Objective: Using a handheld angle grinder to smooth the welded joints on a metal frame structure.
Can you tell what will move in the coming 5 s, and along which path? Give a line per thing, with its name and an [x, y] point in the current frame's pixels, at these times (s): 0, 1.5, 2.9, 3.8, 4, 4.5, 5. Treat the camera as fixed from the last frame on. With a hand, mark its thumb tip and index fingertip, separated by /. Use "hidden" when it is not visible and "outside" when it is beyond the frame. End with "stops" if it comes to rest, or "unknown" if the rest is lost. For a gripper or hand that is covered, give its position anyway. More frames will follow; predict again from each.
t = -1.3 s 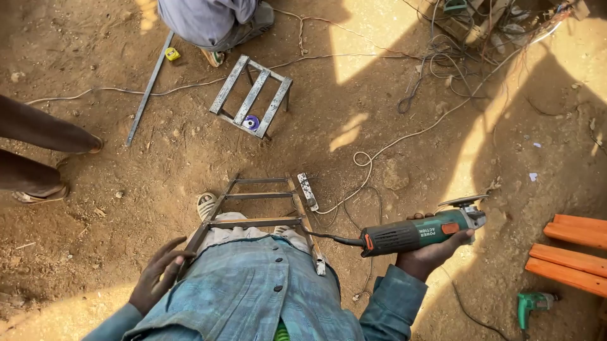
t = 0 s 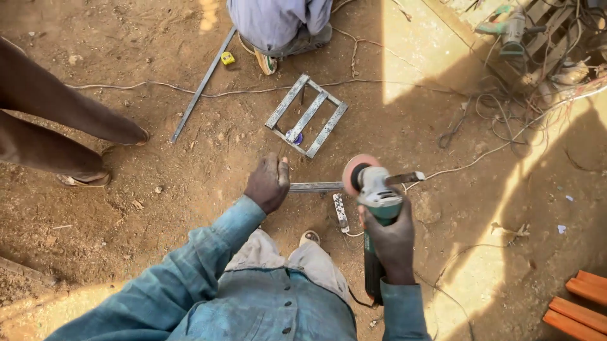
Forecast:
green and black angle grinder: [379, 223] [336, 212] [371, 225] [356, 231] [369, 232] [356, 224] [318, 215]
ladder-like welded metal frame with two long legs: [318, 187] [343, 204] [329, 203] [323, 200] [330, 199] [321, 204] [349, 206]
left hand: [286, 158]/[281, 169] [285, 168]/[287, 176] [282, 168]/[287, 173] [281, 164]/[284, 171] [280, 164]/[282, 171] [281, 171]/[283, 177] [286, 178]/[285, 185]
right hand: [355, 205]/[389, 186] [321, 217]/[337, 192] [354, 203]/[376, 197] [339, 211]/[358, 207] [355, 208]/[359, 214] [338, 220]/[360, 205] [302, 222]/[322, 203]

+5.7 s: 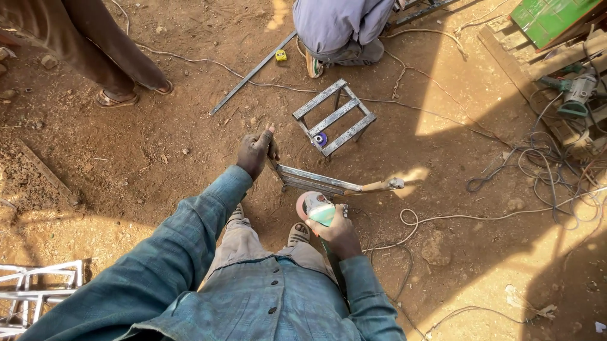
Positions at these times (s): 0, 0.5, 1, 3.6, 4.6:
green and black angle grinder: [323, 220] [360, 263] [359, 260] [381, 267] [343, 172]
ladder-like welded metal frame with two long legs: [315, 180] [293, 170] [208, 119] [379, 48] outside
left hand: [274, 127]/[277, 157] [210, 119]/[211, 133] [75, 93]/[87, 108] outside outside
right hand: [307, 223]/[334, 209] [345, 249]/[360, 244] [357, 234]/[372, 239] [403, 247]/[407, 263] [364, 149]/[377, 177]

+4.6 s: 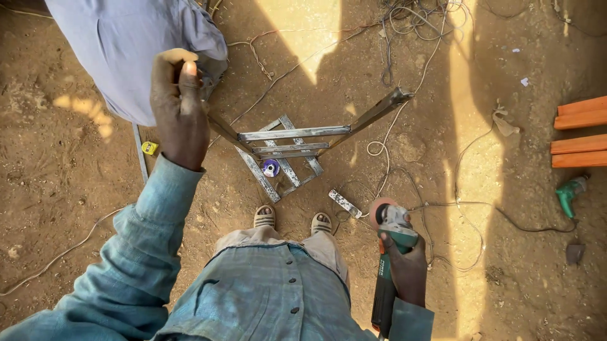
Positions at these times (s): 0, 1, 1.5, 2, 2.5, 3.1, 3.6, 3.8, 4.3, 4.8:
green and black angle grinder: [388, 263] [302, 182] [293, 175] [291, 184] [290, 191] [295, 192] [293, 188] [290, 194] [285, 193] [323, 188]
ladder-like welded metal frame with two long legs: [294, 134] [325, 134] [325, 138] [316, 137] [316, 139] [320, 143] [323, 144] [316, 143] [315, 142] [335, 147]
left hand: [189, 63]/[197, 65] [203, 54]/[177, 43] [201, 59]/[172, 45] [199, 58]/[171, 46] [200, 67]/[173, 53] [201, 71]/[175, 55] [201, 69]/[176, 54] [203, 70]/[175, 54] [202, 69]/[176, 53] [202, 74]/[225, 65]
right hand: [384, 235]/[403, 231] [291, 161]/[289, 146] [285, 148]/[277, 135] [289, 157]/[274, 154] [290, 161]/[271, 169] [288, 168]/[281, 154] [286, 162]/[277, 145] [287, 167]/[274, 155] [285, 163]/[268, 175] [319, 164]/[316, 152]

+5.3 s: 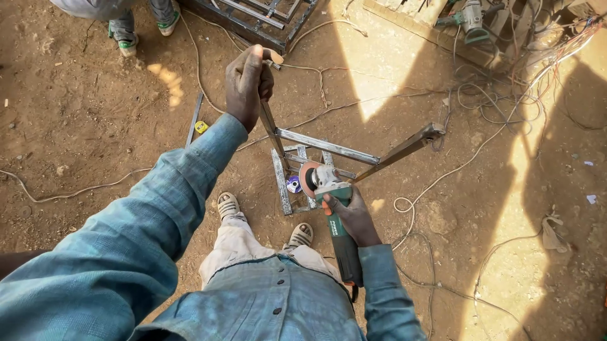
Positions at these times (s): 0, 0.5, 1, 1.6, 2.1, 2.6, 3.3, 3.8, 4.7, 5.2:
green and black angle grinder: [337, 223] [315, 194] [299, 193] [296, 183] [297, 199] [297, 182] [292, 183] [293, 179] [297, 181] [299, 185]
ladder-like welded metal frame with two long legs: [324, 148] [334, 145] [337, 142] [344, 138] [338, 138] [340, 130] [343, 117] stops
left hand: [258, 49]/[279, 64] [267, 82]/[285, 93] [291, 83]/[293, 85] [315, 60]/[302, 35] [306, 61]/[295, 48] [312, 56]/[300, 69] [311, 52]/[290, 68] [312, 49]/[290, 63] [313, 54]/[296, 69] [311, 56]/[302, 65]
right hand: [326, 195]/[334, 190] [314, 170]/[313, 167] [302, 168]/[299, 167] [310, 150]/[286, 160] [293, 169]/[291, 171] [305, 157]/[295, 165] [301, 158]/[289, 167] [298, 155]/[295, 160] [306, 154]/[289, 165] [301, 160]/[298, 169]

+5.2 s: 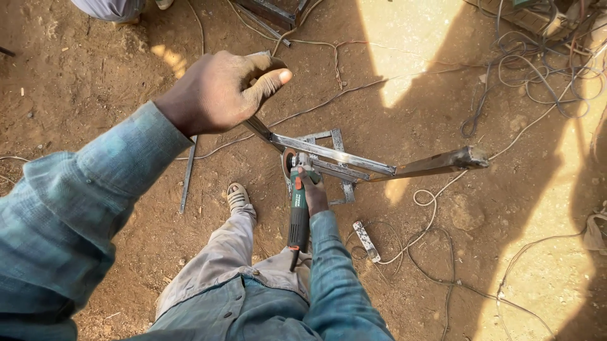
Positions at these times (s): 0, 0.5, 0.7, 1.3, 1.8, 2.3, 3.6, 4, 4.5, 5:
green and black angle grinder: [299, 199] [340, 192] [315, 183] [333, 190] [310, 209] [336, 213] [327, 230] [294, 253] [325, 226] [344, 222]
ladder-like welded metal frame with two long legs: [333, 155] [317, 153] [314, 151] [311, 153] [316, 162] [314, 164] [281, 144] [255, 133] [257, 102] [283, 60]
left hand: [287, 78]/[280, 84] [285, 73]/[274, 82] [285, 73]/[270, 83] [283, 75]/[266, 87] [277, 83]/[271, 90] [279, 81]/[258, 96] [269, 70]/[271, 86] [244, 67]/[273, 75] [211, 54]/[253, 82] [226, 58]/[254, 74]
right hand: [300, 172]/[299, 178] [326, 190]/[352, 180] [304, 185]/[325, 170] [323, 182]/[346, 177] [309, 180]/[333, 176] [343, 185]/[363, 192] [326, 199]/[353, 207] [305, 215]/[346, 231] [304, 214]/[361, 206] [328, 189]/[372, 161]

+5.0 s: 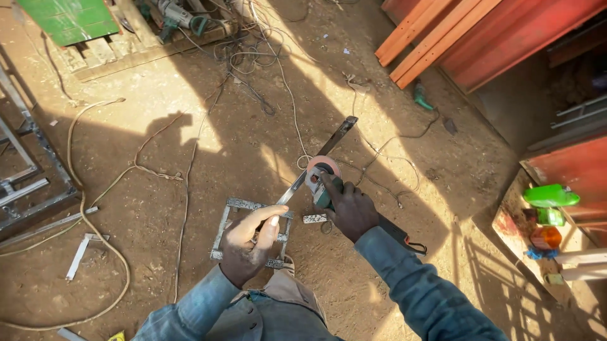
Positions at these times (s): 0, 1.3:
green and black angle grinder: [353, 208] [367, 261]
left hand: [274, 221]/[285, 210] [283, 180]/[276, 189]
right hand: [323, 212]/[325, 175] [351, 251]/[369, 225]

